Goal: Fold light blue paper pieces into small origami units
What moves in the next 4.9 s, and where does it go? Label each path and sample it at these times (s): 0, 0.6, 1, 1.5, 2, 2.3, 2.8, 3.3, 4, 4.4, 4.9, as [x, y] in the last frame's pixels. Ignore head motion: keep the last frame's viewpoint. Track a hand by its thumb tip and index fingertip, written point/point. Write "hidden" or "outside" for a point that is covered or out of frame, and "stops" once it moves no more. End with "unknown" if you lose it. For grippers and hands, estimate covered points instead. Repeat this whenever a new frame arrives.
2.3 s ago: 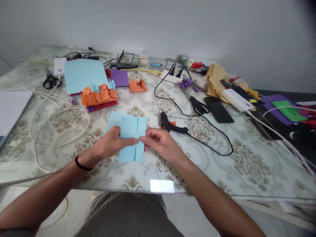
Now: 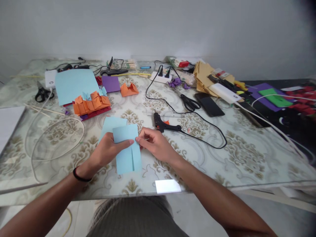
light blue folded paper: [127, 149] [127, 144] [126, 139] [125, 138] [119, 133] [126, 137] [131, 152] [127, 151] [131, 148] [130, 153] [130, 152]
left hand: [134, 142]/[129, 146] [133, 142]/[128, 145] [133, 142]/[128, 145] [131, 138]/[126, 145] [126, 132]/[124, 127] [130, 137]/[128, 132] [130, 145]/[130, 147] [127, 140]/[125, 142] [128, 139]/[126, 143] [131, 141]/[129, 147] [131, 140]/[128, 146]
right hand: [134, 139]/[141, 144] [133, 139]/[141, 145] [133, 140]/[142, 147] [131, 145]/[143, 150] [134, 139]/[141, 148] [138, 134]/[140, 139] [135, 145]/[135, 146] [143, 141]/[144, 142] [139, 134]/[140, 135] [136, 137]/[136, 136] [138, 134]/[136, 134]

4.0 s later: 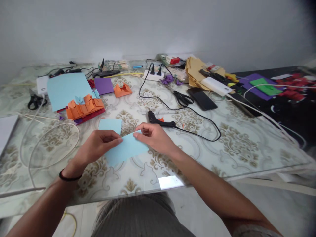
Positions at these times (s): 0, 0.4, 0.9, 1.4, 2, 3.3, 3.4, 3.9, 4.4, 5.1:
light blue folded paper: [126, 148] [126, 154] [126, 153] [127, 157] [130, 154] [135, 149] [132, 152] [130, 158] [122, 149] [131, 144]
left hand: [123, 139]/[122, 144] [126, 141]/[125, 147] [126, 141]/[123, 147] [127, 145]/[126, 150] [126, 144]/[126, 147] [112, 133]/[112, 135] [121, 140]/[121, 142] [128, 148]/[129, 152] [119, 140]/[119, 145] [119, 137]/[120, 138]
right hand: [133, 134]/[135, 135] [130, 137]/[131, 137] [132, 134]/[130, 134] [129, 142]/[129, 142] [132, 143]/[132, 143] [137, 138]/[138, 138] [134, 141]/[134, 142] [131, 148]/[130, 148] [141, 136]/[142, 136] [137, 133]/[138, 134]

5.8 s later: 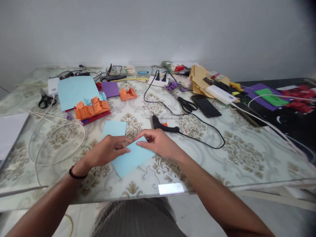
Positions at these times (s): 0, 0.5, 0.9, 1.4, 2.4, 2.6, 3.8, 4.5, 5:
light blue folded paper: [132, 157] [129, 153] [132, 152] [131, 143] [131, 148] [133, 149] [130, 142] [129, 141] [123, 134]
left hand: [130, 149]/[133, 143] [128, 144]/[123, 139] [130, 150]/[131, 147] [134, 149]/[131, 145] [135, 145]/[134, 150] [137, 147]/[135, 153] [132, 140]/[126, 149] [132, 142]/[131, 145] [127, 134]/[126, 138]
right hand: [137, 143]/[136, 139] [142, 162]/[135, 152] [141, 162]/[138, 155] [136, 146]/[141, 142] [132, 141]/[140, 144] [132, 141]/[142, 145] [132, 143]/[137, 146] [131, 144]/[139, 150] [129, 148]/[137, 155]

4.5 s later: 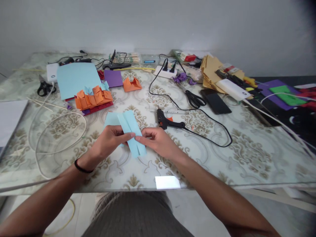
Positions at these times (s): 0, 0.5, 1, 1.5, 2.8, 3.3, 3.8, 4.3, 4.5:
light blue folded paper: [132, 134] [126, 127] [133, 137] [136, 143] [139, 151] [140, 145] [139, 142] [136, 140] [135, 138]
left hand: [135, 135]/[133, 138] [130, 127]/[129, 131] [137, 138]/[137, 140] unknown
right hand: [134, 137]/[142, 144] [132, 141]/[140, 148] [135, 135]/[138, 138] [136, 133]/[142, 139] [137, 132]/[143, 138] [136, 134]/[138, 136] [136, 140]/[142, 143] [135, 141]/[149, 145] [137, 138]/[144, 144]

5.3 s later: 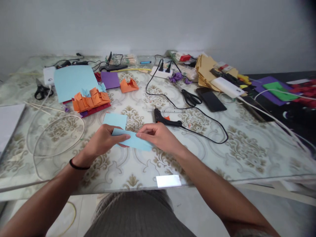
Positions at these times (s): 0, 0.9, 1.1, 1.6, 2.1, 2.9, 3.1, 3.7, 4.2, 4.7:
light blue folded paper: [132, 140] [125, 134] [126, 135] [126, 134] [126, 133] [134, 143] [134, 145] [133, 147] [131, 146] [129, 147]
left hand: [130, 136]/[125, 142] [123, 132]/[118, 136] [124, 133]/[118, 137] [124, 133]/[118, 137] [124, 131]/[118, 135] [137, 139]/[129, 148] [137, 140]/[128, 150] [138, 141]/[128, 151] [137, 141]/[132, 148] [136, 141]/[131, 148]
right hand: [136, 135]/[138, 138] [140, 135]/[143, 137] [140, 134]/[143, 138] [140, 136]/[143, 137] [139, 135]/[143, 136] [137, 132]/[148, 139] [136, 133]/[151, 139] [136, 133]/[146, 139] stops

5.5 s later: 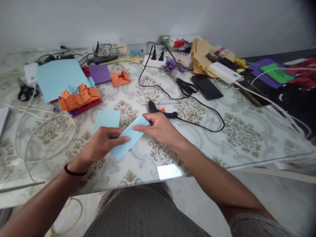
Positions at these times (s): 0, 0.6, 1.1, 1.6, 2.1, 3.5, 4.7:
light blue folded paper: [130, 137] [128, 137] [127, 137] [126, 143] [127, 157] [126, 145] [125, 140]
left hand: [131, 138]/[127, 143] [128, 139]/[132, 131] [127, 139]/[131, 136] [126, 143]/[135, 134] [128, 156]/[139, 150] [127, 140]/[125, 147] [124, 133]/[124, 136]
right hand: [132, 128]/[145, 130] [132, 125]/[136, 129] [133, 123]/[137, 127] [131, 130]/[135, 131] [136, 144]/[136, 146] [129, 138]/[129, 139] [133, 130]/[133, 132]

